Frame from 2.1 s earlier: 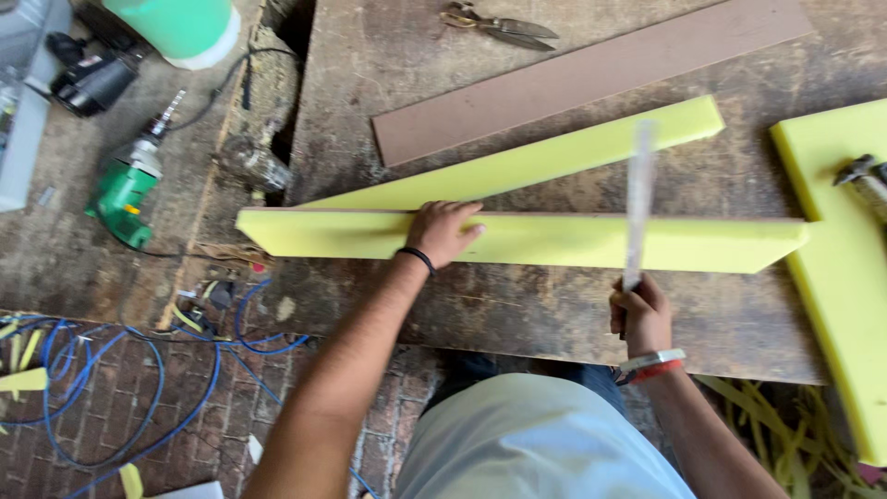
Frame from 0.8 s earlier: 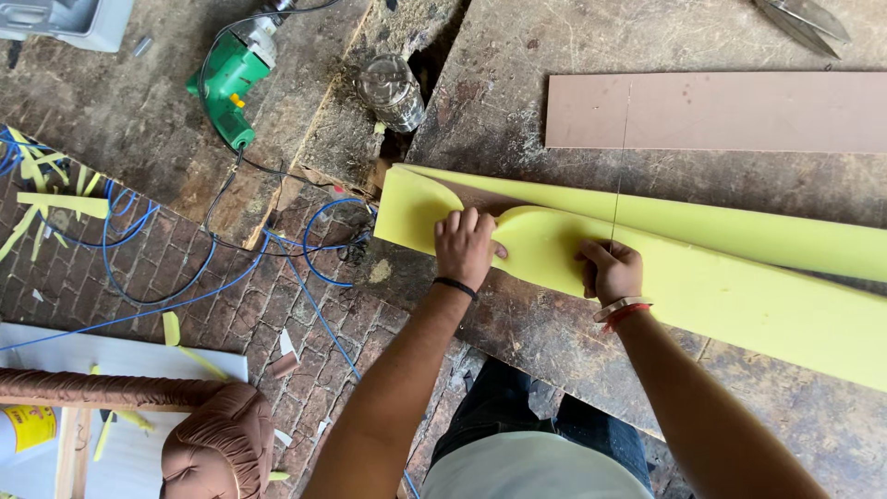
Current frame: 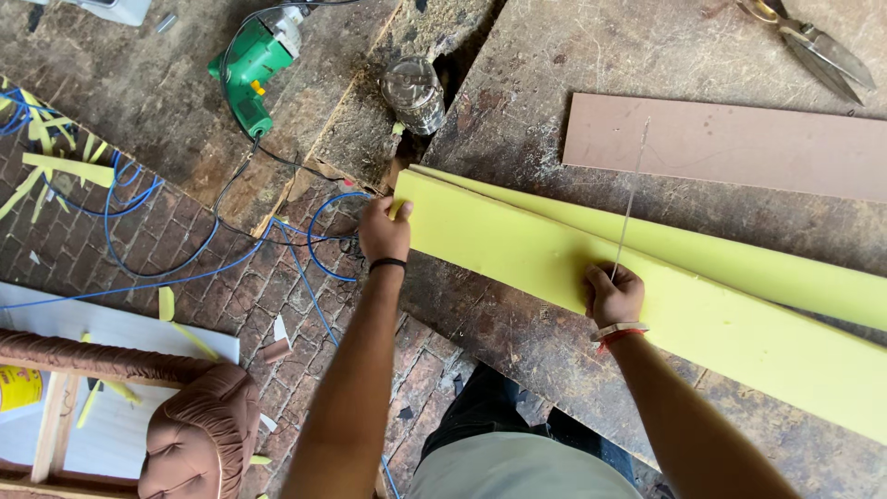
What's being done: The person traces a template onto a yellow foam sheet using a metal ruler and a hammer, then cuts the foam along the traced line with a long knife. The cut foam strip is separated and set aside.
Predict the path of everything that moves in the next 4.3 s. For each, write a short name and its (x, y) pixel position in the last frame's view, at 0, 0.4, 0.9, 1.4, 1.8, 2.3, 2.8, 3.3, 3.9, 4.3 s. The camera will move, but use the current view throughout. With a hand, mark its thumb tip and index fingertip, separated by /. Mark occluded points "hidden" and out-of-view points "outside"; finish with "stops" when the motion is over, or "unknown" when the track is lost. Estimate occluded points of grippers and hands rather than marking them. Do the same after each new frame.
long metal blade: (629, 208) (632, 213) (639, 191) (639, 201) (638, 204) (663, 216) (759, 390) outside outside outside
wide yellow foam strip with board backing: (672, 308) (687, 317) (681, 315) (670, 306) (669, 307) (676, 321) (689, 327) (674, 342) (624, 446) (631, 455)
left hand: (408, 206)/(395, 203) (499, 284)/(488, 295) (434, 260)/(431, 260) (406, 193)/(400, 191) (406, 192)/(400, 189) (580, 312)/(578, 305) (589, 274)/(580, 268) (604, 351)/(681, 294) (662, 478)/(687, 426) outside/(807, 476)
right hand: (593, 267)/(589, 282) (595, 258)/(591, 272) (600, 252)/(596, 266) (601, 264)/(596, 279) (601, 266)/(596, 281) (625, 285)/(614, 294) (687, 427)/(671, 434) outside outside outside

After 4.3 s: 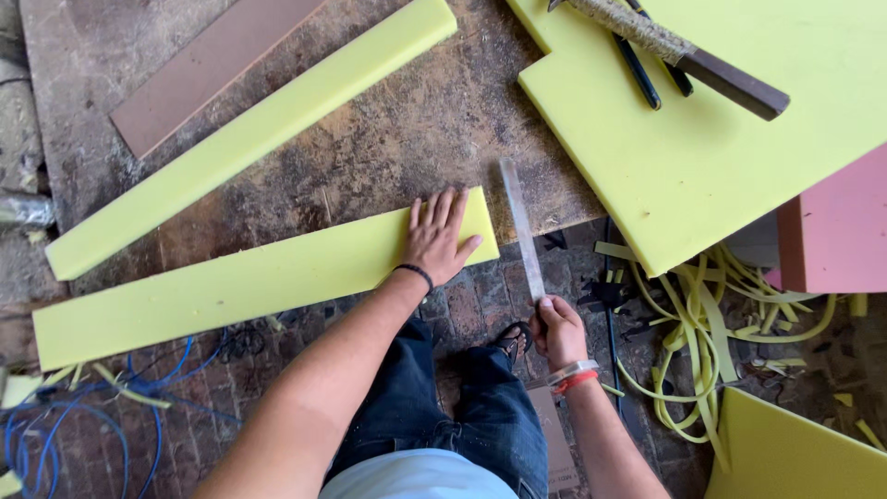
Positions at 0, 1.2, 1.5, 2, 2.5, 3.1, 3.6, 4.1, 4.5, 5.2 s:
long metal blade: (524, 238) (473, 243) (537, 328) (541, 252) (465, 271) (430, 263) (388, 278) (330, 319) (278, 344) (270, 330)
wide yellow foam strip with board backing: (270, 277) (274, 282) (278, 292) (356, 275) (363, 273) (373, 264) (292, 298) (314, 291) (302, 291) (272, 303)
short yellow foam offcut: hidden (476, 229) (502, 282) hidden hidden hidden hidden hidden hidden hidden
left hand: (479, 235)/(462, 186) (471, 255)/(443, 189) (419, 290)/(438, 234) (440, 267)/(454, 223) (444, 254)/(459, 212) (445, 244)/(470, 208) (267, 315)/(289, 279) (337, 294)/(354, 257) (319, 283)/(343, 246) (226, 334)/(256, 297)
right hand: (544, 301)/(531, 306) (497, 306)/(492, 322) (512, 393)/(502, 401) (477, 295)/(466, 292) (416, 309)/(404, 309) (374, 311)/(362, 311) (330, 324)/(320, 327) (299, 351)/(296, 347) (252, 367)/(244, 365) (225, 367)/(216, 371)

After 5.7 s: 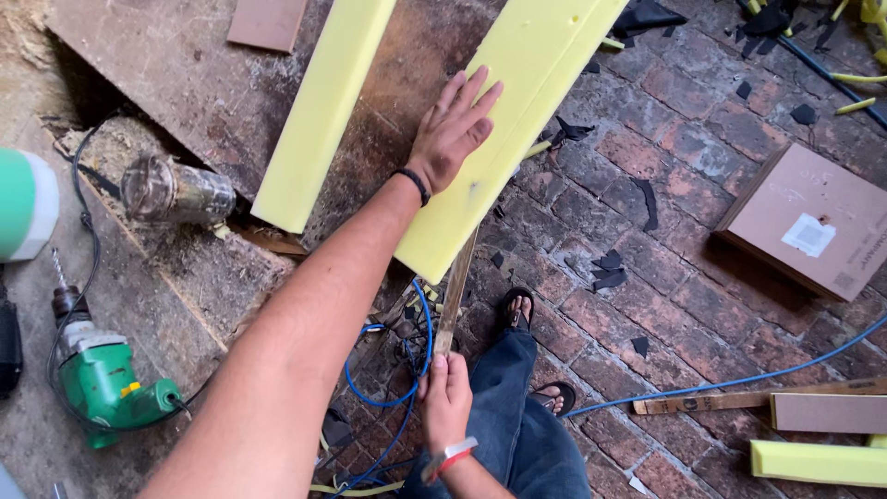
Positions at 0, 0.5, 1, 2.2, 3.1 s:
long metal blade: (456, 284) (437, 275) (609, 267) (715, 96) (665, 38)
wide yellow foam strip with board backing: (541, 49) (532, 61) (564, 14) outside outside
left hand: (489, 125)/(496, 82) (496, 98)/(508, 60) (499, 122)/(508, 73) (505, 104)/(495, 104) (604, 40)/outside
right hand: (444, 339)/(433, 344) (415, 360)/(406, 372) (552, 351)/(541, 356) (691, 209)/(674, 216) (660, 136)/(649, 147)

